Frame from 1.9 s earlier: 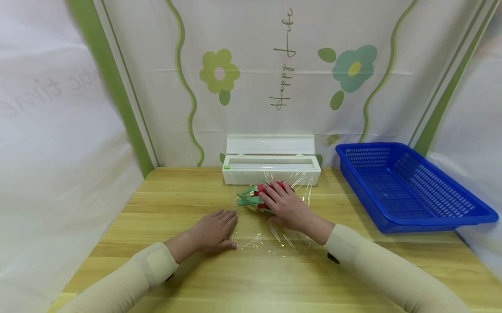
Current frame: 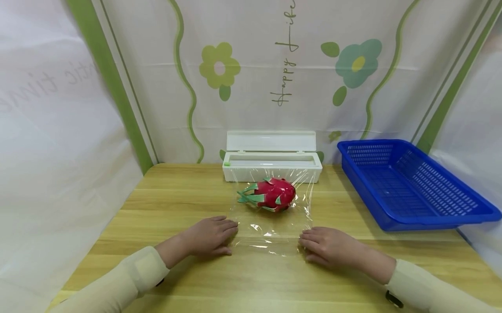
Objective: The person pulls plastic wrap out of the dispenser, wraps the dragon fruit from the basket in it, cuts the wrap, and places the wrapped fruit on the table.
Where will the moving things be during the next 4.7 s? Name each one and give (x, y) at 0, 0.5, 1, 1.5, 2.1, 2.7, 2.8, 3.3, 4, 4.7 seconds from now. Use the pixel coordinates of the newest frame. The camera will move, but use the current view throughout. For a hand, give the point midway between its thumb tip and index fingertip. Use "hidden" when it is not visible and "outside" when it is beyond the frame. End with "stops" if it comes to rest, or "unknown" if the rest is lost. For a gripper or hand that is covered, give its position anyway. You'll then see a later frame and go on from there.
clear plastic wrap sheet: (271, 217) (272, 216) (272, 215) (271, 214) (271, 212) (274, 201) (274, 200) (273, 194) stops
left hand: (234, 243) (234, 242) (233, 240) (234, 241) (234, 240) (236, 220) (236, 217) (236, 203) (235, 192) (239, 188)
right hand: (304, 254) (304, 254) (304, 253) (306, 251) (308, 244) (312, 221) (312, 216) (312, 202) (310, 191) (307, 188)

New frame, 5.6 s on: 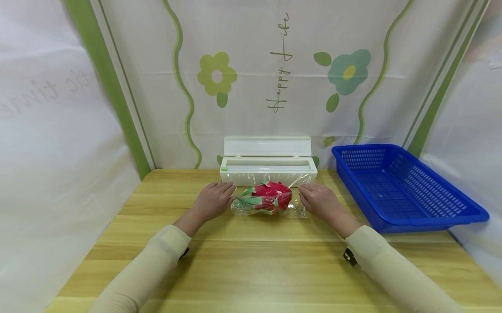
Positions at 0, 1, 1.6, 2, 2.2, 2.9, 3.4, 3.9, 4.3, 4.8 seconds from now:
left hand: (234, 194) (254, 217) (258, 214) (258, 214) (258, 214) (259, 212) (261, 210) (263, 206) (265, 203) (267, 199)
right hand: (301, 193) (300, 193) (302, 193) (304, 199) (298, 210) (289, 205) (287, 204) (283, 201) (281, 201) (278, 200)

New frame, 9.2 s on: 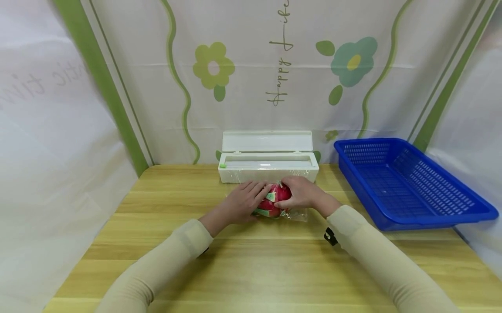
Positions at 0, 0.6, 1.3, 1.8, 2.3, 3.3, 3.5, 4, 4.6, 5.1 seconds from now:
left hand: (265, 205) (265, 204) (264, 204) (264, 203) (263, 201) (261, 199) stops
right hand: (279, 198) (279, 197) (286, 200) (282, 204) (279, 198) (279, 190) (280, 188) stops

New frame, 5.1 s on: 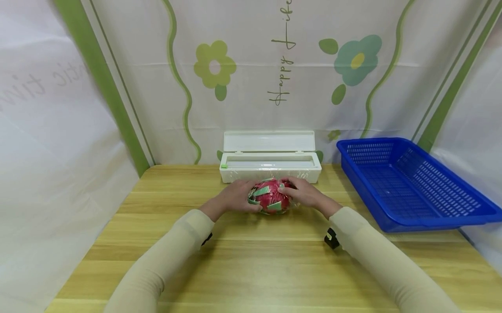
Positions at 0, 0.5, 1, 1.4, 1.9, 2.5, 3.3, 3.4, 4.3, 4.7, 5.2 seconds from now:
clear plastic wrap sheet: (270, 194) (270, 194) (273, 195) (274, 195) (276, 196) (276, 200) (273, 200) (273, 200) (263, 202) stops
left hand: (262, 196) (261, 197) (261, 196) (262, 192) (262, 193) (263, 195) (263, 196) (262, 196) (249, 182) (235, 175) (227, 170)
right hand: (280, 186) (281, 189) (280, 188) (282, 184) (283, 183) (283, 183) (283, 182) (283, 182) (281, 172) (274, 165) (259, 160)

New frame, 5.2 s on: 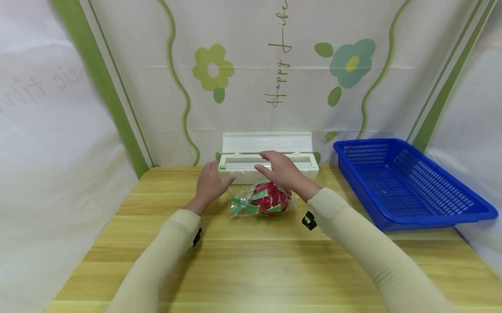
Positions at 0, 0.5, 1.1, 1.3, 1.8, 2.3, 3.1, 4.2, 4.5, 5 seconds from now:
right hand: (257, 161) (244, 162) (232, 164) (229, 163) (225, 166) (226, 171) (225, 172) (229, 171) stops

